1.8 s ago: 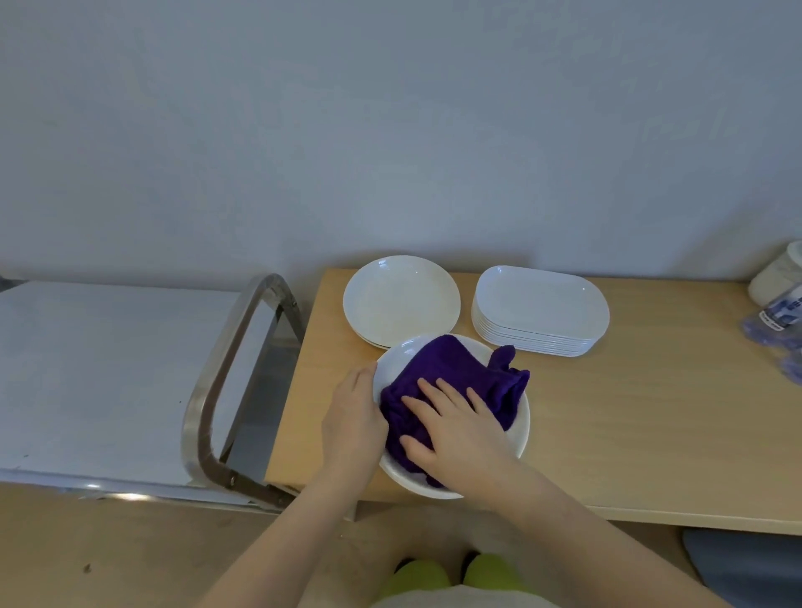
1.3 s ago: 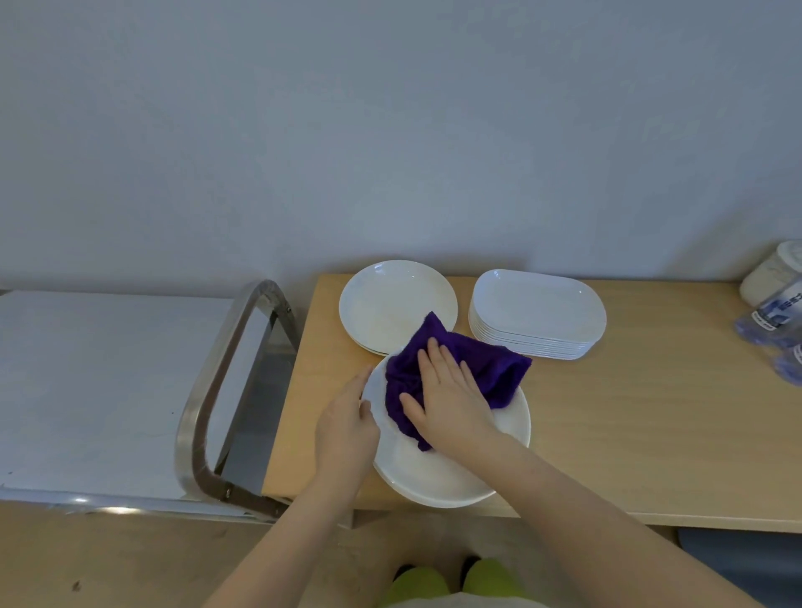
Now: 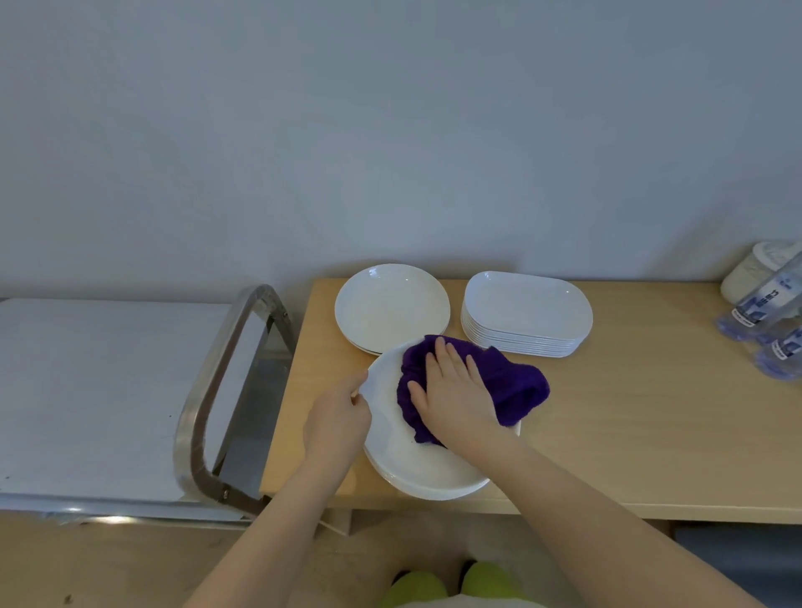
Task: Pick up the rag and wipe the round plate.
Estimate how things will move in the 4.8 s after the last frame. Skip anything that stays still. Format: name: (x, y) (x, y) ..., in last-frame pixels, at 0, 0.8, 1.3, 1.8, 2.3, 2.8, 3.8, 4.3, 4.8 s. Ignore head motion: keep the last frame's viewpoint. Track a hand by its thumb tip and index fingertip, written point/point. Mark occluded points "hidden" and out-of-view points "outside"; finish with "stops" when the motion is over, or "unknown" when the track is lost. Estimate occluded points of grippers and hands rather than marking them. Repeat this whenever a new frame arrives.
purple rag: (474, 384) (476, 414) (455, 376) (453, 370) (462, 368) (490, 382) (548, 419) stops
left hand: (356, 392)/(364, 365) (370, 403)/(372, 366) (365, 396)/(366, 365) (358, 395)/(362, 363) (365, 394)/(369, 367) (363, 395)/(366, 365) (377, 362)/(375, 349) (339, 314)/(341, 326) (336, 316)/(332, 320)
right hand: (414, 375)/(428, 345) (445, 452)/(453, 435) (447, 377)/(465, 341) (395, 384)/(397, 348) (461, 373)/(479, 343) (496, 380)/(505, 357) (518, 339)/(513, 336) (441, 295)/(437, 294) (437, 298)/(435, 278)

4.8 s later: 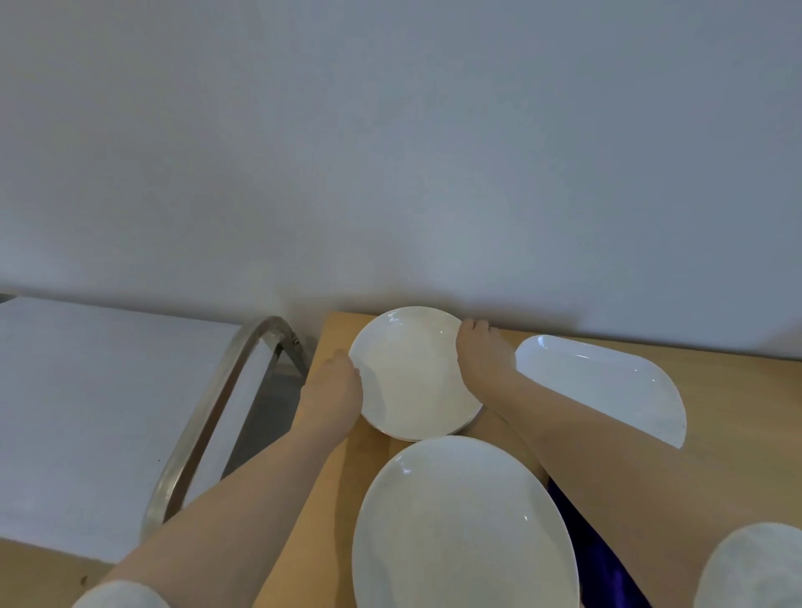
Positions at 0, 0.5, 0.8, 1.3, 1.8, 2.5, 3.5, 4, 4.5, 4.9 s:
purple rag: (599, 559) (599, 559) (599, 559) (599, 559) (599, 559) (599, 559) (586, 527) (602, 530) (563, 513) (498, 506)
round white plate: (416, 372) (417, 374) (416, 368) (415, 357) (446, 411) (468, 544) (473, 561) stops
left hand: (348, 368)/(343, 372) (342, 378)/(342, 365) (341, 369)/(338, 361) (328, 348)/(326, 345) (341, 385)/(339, 383) (362, 494)/(363, 482) (383, 500)/(384, 469) (384, 516)/(384, 464) (387, 506)/(388, 455) (381, 508)/(382, 460)
right hand: (473, 357)/(473, 330) (486, 357)/(477, 334) (479, 337)/(473, 325) (480, 313)/(481, 309) (536, 364)/(535, 359) (571, 495)/(580, 507) (605, 520)/(603, 502) (634, 527)/(632, 518) (560, 506)/(558, 499) (422, 524)/(420, 496)

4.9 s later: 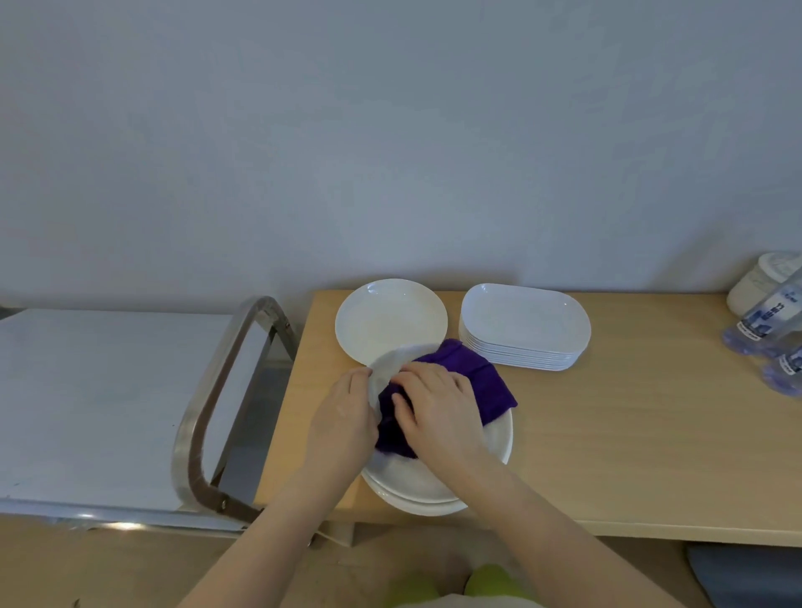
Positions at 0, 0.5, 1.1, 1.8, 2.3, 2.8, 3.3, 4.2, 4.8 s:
purple rag: (454, 386) (438, 389) (425, 395) (445, 396) (435, 386) (449, 400) (460, 403) (464, 387) (430, 371)
left hand: (368, 398)/(366, 367) (366, 400)/(371, 367) (375, 396)/(377, 374) (388, 404)/(371, 385) (398, 404)/(382, 379) (393, 405)/(370, 370) (394, 406)/(376, 380) (392, 409)/(376, 375) (387, 406)/(375, 375)
right hand: (397, 389)/(395, 380) (378, 405)/(394, 361) (389, 423)/(406, 370) (448, 388)/(468, 341) (386, 408)/(392, 355) (437, 419)/(447, 371) (408, 448)/(422, 399) (434, 411)/(447, 367) (408, 400)/(407, 361)

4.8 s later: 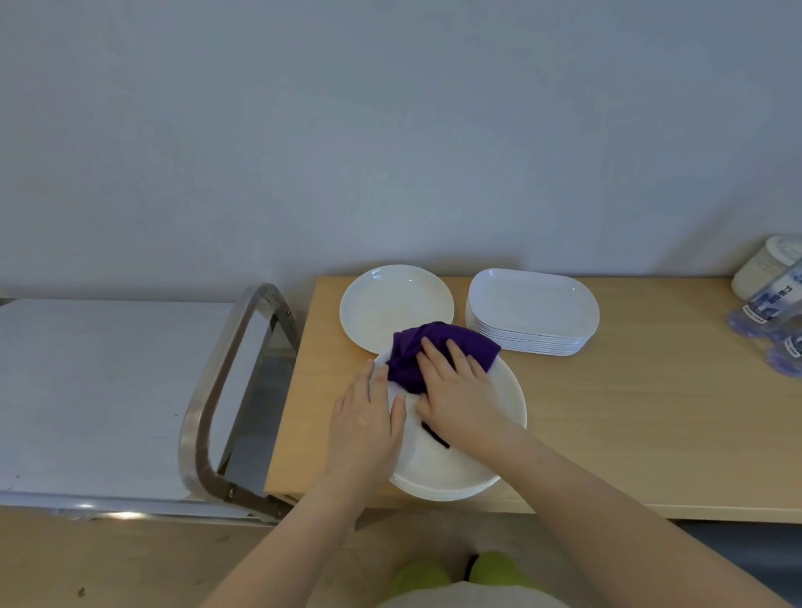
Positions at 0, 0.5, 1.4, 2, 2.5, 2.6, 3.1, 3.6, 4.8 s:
purple rag: (439, 357) (485, 374) (433, 357) (455, 359) (435, 370) (435, 378) (466, 379) (448, 358) (536, 378)
right hand: (419, 387)/(416, 347) (510, 396)/(493, 366) (397, 389)/(389, 357) (428, 380)/(425, 352) (394, 432)/(378, 408) (402, 453)/(381, 437) (487, 427)/(471, 407) (436, 387)/(439, 354) (574, 374)/(557, 343)

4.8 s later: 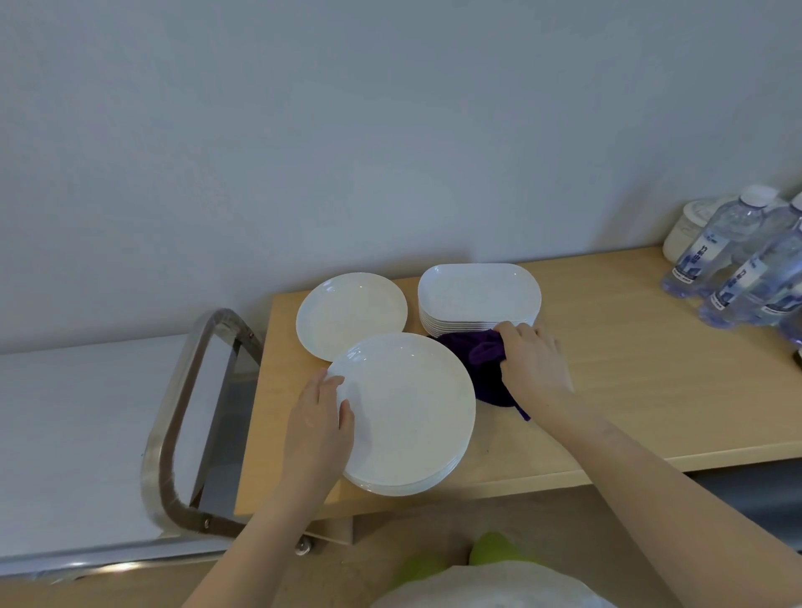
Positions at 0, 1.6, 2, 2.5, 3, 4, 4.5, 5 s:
purple rag: (484, 364) (497, 382) stops
round white plate: (401, 409) (412, 447) stops
round white plate: (351, 315) hidden (355, 328) (357, 329) (339, 299) (361, 311) (382, 356) (396, 390)

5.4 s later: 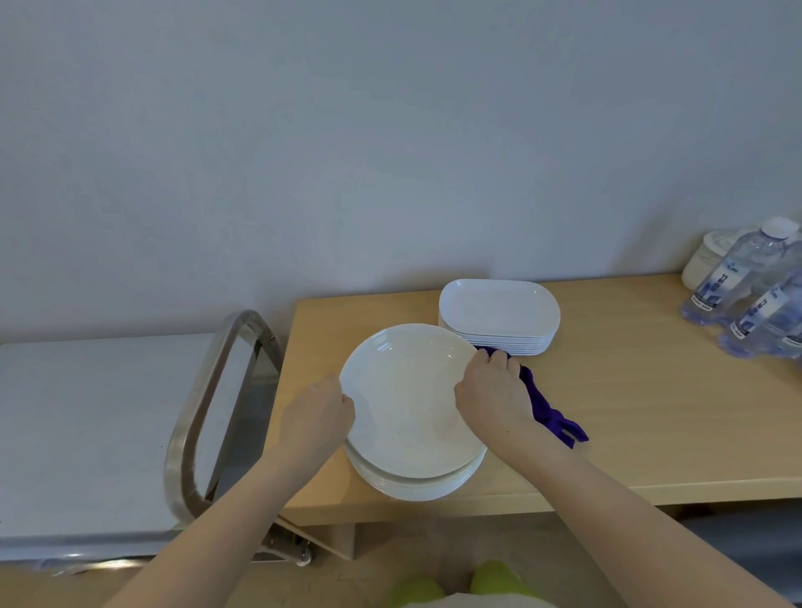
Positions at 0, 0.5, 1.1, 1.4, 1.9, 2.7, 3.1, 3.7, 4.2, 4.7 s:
purple rag: (539, 401) (539, 401) (539, 401) (539, 401) (516, 377) (547, 316) (450, 319) (389, 391) (430, 399) (375, 384)
left hand: (334, 392)/(337, 400) (333, 402)/(337, 405) (334, 381)/(335, 389) (355, 376)/(350, 361) (353, 378)/(350, 357) (344, 378)/(353, 363) (345, 378)/(351, 361) (338, 384)/(347, 378) (344, 380)/(351, 374) (336, 383)/(348, 377)
right hand: (470, 375)/(479, 363) (466, 382)/(476, 364) (509, 368)/(500, 368) (483, 389)/(484, 373) (498, 395)/(492, 385) (562, 248)/(556, 254) (432, 261)/(426, 267) (388, 371)/(396, 352) (432, 410)/(434, 364) (371, 390)/(367, 349)

